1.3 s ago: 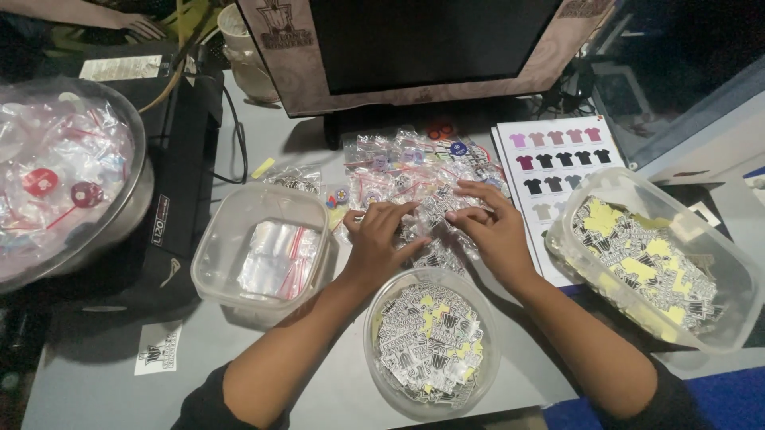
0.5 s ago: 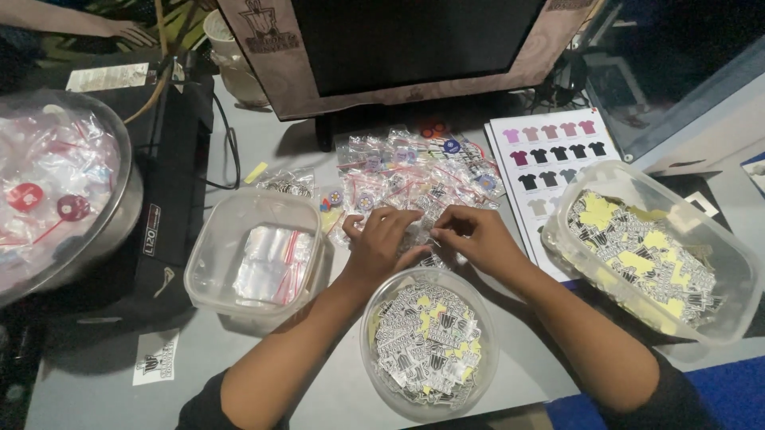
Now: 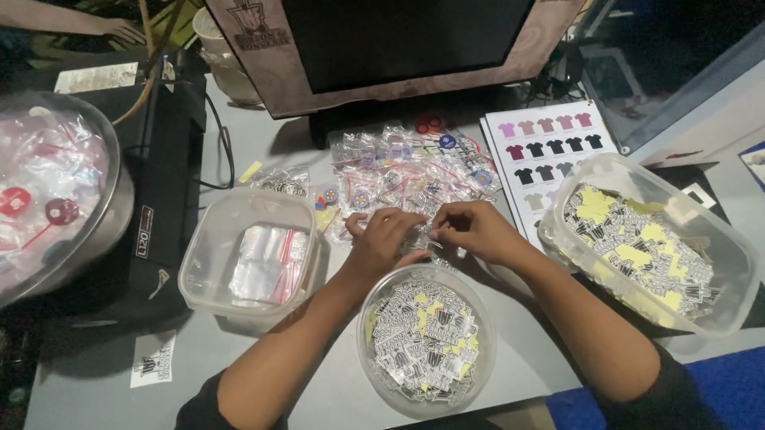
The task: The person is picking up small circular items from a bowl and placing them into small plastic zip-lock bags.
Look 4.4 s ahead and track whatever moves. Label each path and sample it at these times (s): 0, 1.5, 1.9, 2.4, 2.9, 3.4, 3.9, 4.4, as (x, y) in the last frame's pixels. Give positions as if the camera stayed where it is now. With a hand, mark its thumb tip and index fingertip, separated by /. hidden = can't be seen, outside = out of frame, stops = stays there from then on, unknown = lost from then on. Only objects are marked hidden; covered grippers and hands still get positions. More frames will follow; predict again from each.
small clear zip-lock bag: (424, 236) (417, 221) (419, 229) (423, 237) (422, 225) (422, 222) (418, 231) (421, 228)
left hand: (429, 250)/(424, 217) (403, 221)/(392, 189) (418, 234)/(411, 210) (418, 236)/(415, 232) (415, 226)/(412, 213) (416, 233)/(409, 217) (428, 237)/(420, 224) (427, 234)/(419, 221)
right hand: (434, 243)/(431, 238) (428, 236)/(431, 227) (427, 240)/(427, 228) (429, 241)/(427, 227) (428, 232)/(430, 225) (439, 225)/(434, 211) (430, 231)/(436, 222) (435, 232)/(431, 226)

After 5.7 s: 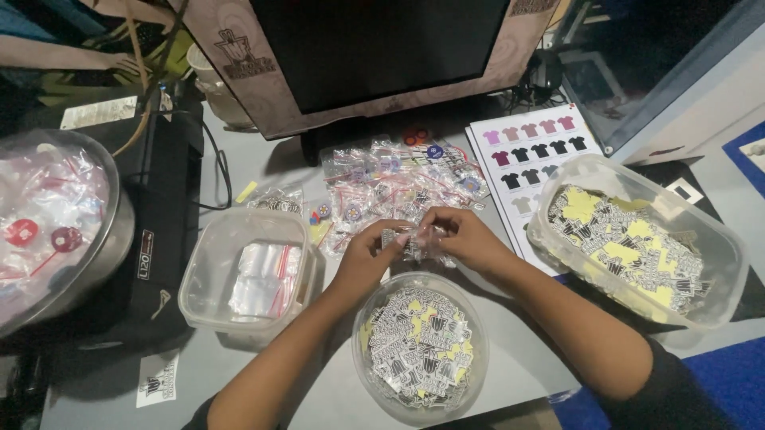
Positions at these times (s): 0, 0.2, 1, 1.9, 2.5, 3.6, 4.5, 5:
black-and-white logo sticker: hidden hidden hidden hidden hidden (438, 208) (427, 227) (424, 229)
left hand: (405, 242)/(411, 230) (401, 237)/(404, 217) (408, 250)/(397, 216) (406, 246)/(395, 214) (407, 248)/(395, 215) (412, 255)/(403, 221) (418, 263)/(412, 223) (417, 260)/(412, 223)
right hand: (423, 253)/(418, 242) (420, 240)/(414, 234) (416, 234)/(420, 226) (389, 330)/(397, 308) (390, 308)/(396, 307) (433, 215)/(436, 205) (418, 247)/(415, 225) (410, 244)/(414, 238)

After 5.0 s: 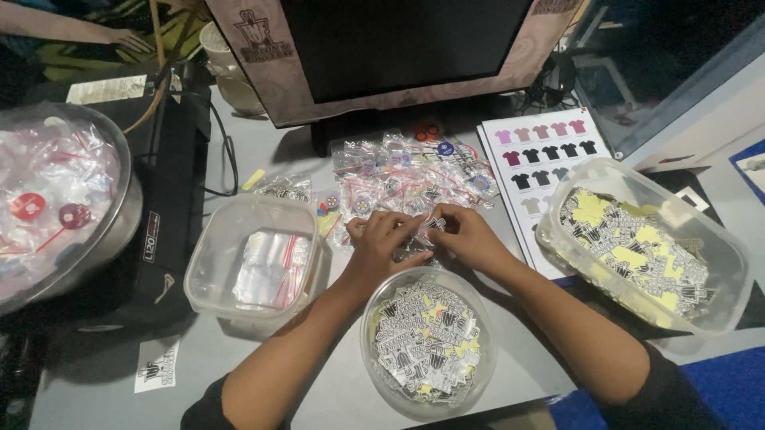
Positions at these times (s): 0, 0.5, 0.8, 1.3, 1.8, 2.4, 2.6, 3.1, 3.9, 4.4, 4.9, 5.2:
small clear zip-lock bag: (421, 238) (420, 240) (422, 236) (416, 228) (415, 229) (418, 230) (420, 233) (417, 230) (419, 226) (423, 224) stops
black-and-white logo sticker: (436, 223) (437, 228) (434, 225) (427, 220) (421, 223) (422, 225) (422, 230) (418, 230) (417, 223) stops
left hand: (426, 255)/(423, 218) (430, 257)/(427, 220) (427, 253)/(424, 219) (407, 238)/(405, 221) (413, 234)/(409, 219) (413, 235)/(410, 220) (418, 239)/(414, 222) (408, 228)/(405, 220) (420, 233)/(417, 212) (419, 235)/(418, 209) (409, 232)/(419, 206) (415, 234)/(426, 207)
right hand: (422, 238)/(426, 232) (423, 251)/(413, 238) (424, 239)/(425, 233) (428, 232)/(423, 227) (430, 230)/(434, 224) (426, 233)/(429, 226) (428, 237)/(431, 231) (429, 227)/(425, 224) (433, 233)/(433, 226) (438, 230)/(432, 223) (441, 235)/(430, 226) (437, 236)/(441, 231)

